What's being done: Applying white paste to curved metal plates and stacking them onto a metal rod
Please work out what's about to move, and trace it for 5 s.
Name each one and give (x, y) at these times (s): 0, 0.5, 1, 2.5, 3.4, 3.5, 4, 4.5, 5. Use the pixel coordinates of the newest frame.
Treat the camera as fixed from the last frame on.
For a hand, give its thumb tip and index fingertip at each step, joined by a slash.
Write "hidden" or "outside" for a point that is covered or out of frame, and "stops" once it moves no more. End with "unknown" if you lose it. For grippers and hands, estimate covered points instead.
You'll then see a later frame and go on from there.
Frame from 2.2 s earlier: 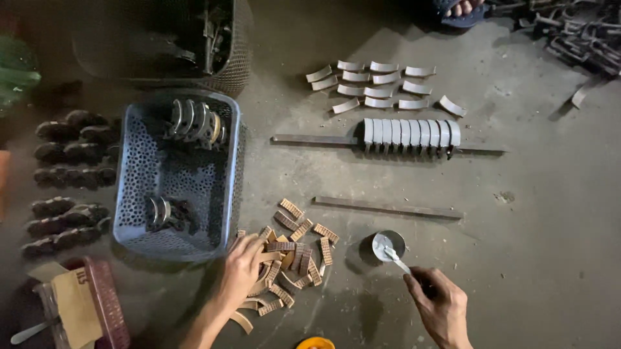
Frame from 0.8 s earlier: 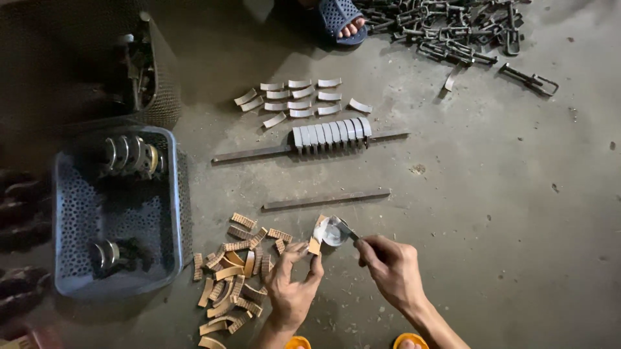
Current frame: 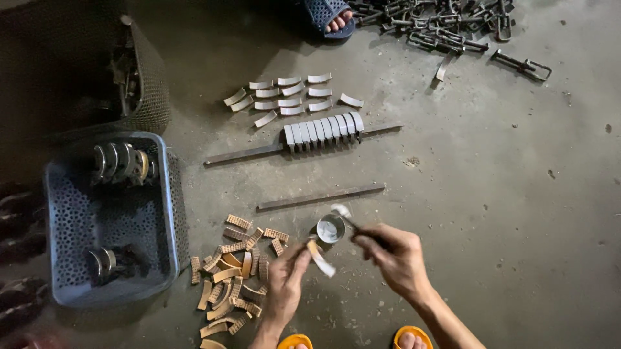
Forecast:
metal spatula: (351, 223) (339, 210) (337, 238) (345, 239) (347, 252) (347, 251) (345, 239) (348, 233) (349, 227)
curved tan plate: (321, 259) (336, 244) (320, 226) (317, 67) (346, 85) stops
curved tan plate: hidden hidden hidden hidden hidden hidden (286, 237) (318, 232) (324, 239)
left hand: (308, 256)/(316, 244) (333, 263)/(323, 251) (320, 251)/(308, 247) (326, 77)/(327, 71) (254, 267)/(243, 257) (253, 269)/(245, 258) (280, 257)/(271, 245) (321, 258)/(307, 252) (323, 259)/(310, 253)
right hand: (358, 243)/(352, 235) (349, 232)/(343, 224) (347, 246)/(342, 246) (358, 251)/(355, 245) (357, 263)/(357, 257) (356, 263)/(356, 257) (357, 254)/(350, 260) (357, 248)/(353, 246) (363, 243)/(361, 239)

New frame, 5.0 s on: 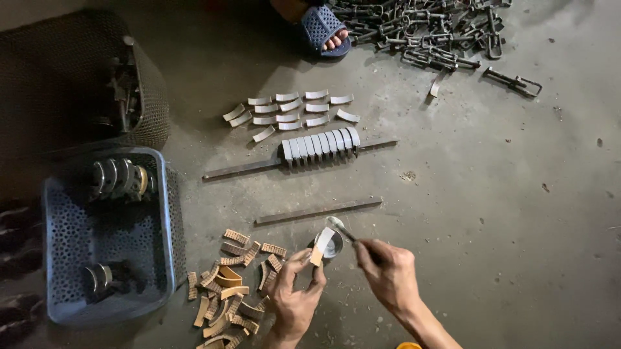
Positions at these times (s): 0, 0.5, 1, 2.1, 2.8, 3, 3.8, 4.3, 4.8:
metal spatula: (345, 234) (324, 244) (348, 226) (357, 227) (357, 246) (356, 245) (343, 262) (344, 261) (339, 255)
curved tan plate: (321, 246) (330, 276) (325, 246) (311, 242) (239, 130) stops
curved tan plate: (228, 282) (228, 282) (228, 282) (228, 282) (228, 282) (228, 282) (228, 275) (229, 271) (261, 257)
left hand: (321, 266)/(308, 260) (325, 267)/(331, 248) (322, 269)/(312, 261) (307, 261)/(298, 257) (228, 132)/(221, 124) (230, 166)/(227, 169) (234, 287)/(236, 284) (238, 287)/(240, 283) (262, 275)/(256, 265)
right hand: (359, 249)/(357, 246) (337, 264)/(331, 253) (357, 244)/(350, 244) (367, 242)/(366, 240) (371, 259)/(369, 258) (368, 255)/(365, 256) (358, 275)/(356, 274) (356, 274)/(353, 272) (352, 268)/(348, 268)

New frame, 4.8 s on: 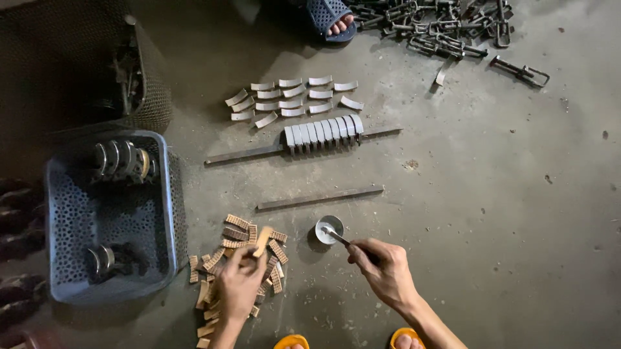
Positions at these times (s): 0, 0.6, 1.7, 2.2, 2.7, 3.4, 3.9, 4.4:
metal spatula: (340, 238) (330, 241) (356, 217) (343, 206) (331, 239) (345, 219) (368, 220) (368, 218)
curved tan plate: (262, 241) (323, 235) (323, 259) (338, 239) (323, 224) (325, 227) (230, 130) (239, 125)
left hand: (263, 259)/(257, 249) (327, 261)/(316, 253) (310, 252)/(316, 240) (333, 260)/(324, 242) (323, 249)/(312, 243) (322, 251)/(309, 247) (221, 142)/(216, 133) (245, 165)/(238, 173)
right hand: (352, 251)/(349, 251) (345, 254)/(339, 259) (364, 240)/(358, 230) (351, 228)/(348, 222) (343, 250)/(337, 253) (359, 232)/(357, 229) (378, 233)/(374, 239) (378, 230)/(375, 234)

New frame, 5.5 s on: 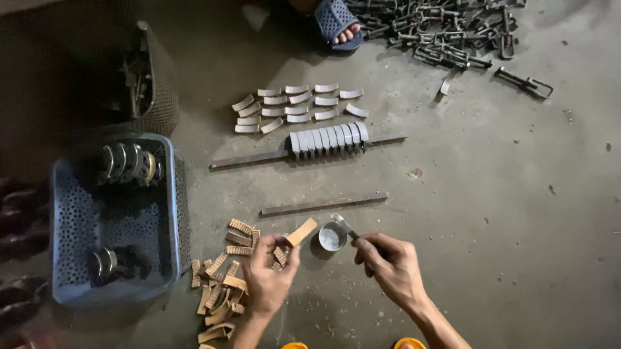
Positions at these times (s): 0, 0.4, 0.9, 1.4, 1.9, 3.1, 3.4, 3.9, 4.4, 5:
metal spatula: (346, 229) (337, 244) (343, 230) (335, 230) (345, 212) (358, 213) (373, 226) (371, 224) (357, 244) (348, 252)
curved tan plate: (302, 232) (321, 235) (321, 237) (332, 268) (338, 244) (325, 228) (242, 139) (238, 90) stops
curved tan plate: (235, 283) (235, 283) (235, 283) (235, 283) (235, 283) (235, 283) (235, 283) (235, 283) (242, 285) (259, 283)
left hand: (296, 247)/(285, 237) (320, 260)/(307, 257) (323, 263)/(309, 261) (322, 259)/(330, 243) (334, 264)/(327, 251) (323, 250)/(311, 243) (241, 157)/(229, 150) (222, 95)/(219, 86) (237, 277)/(234, 264) (252, 298)/(245, 292)
right hand: (358, 245)/(352, 247) (349, 249)/(343, 257) (355, 245)/(351, 241) (350, 251)/(343, 240) (355, 233)/(349, 229) (367, 227)/(364, 226) (385, 238)/(381, 244) (381, 232)/(378, 236) (370, 255)/(365, 256) (358, 265)/(357, 254)

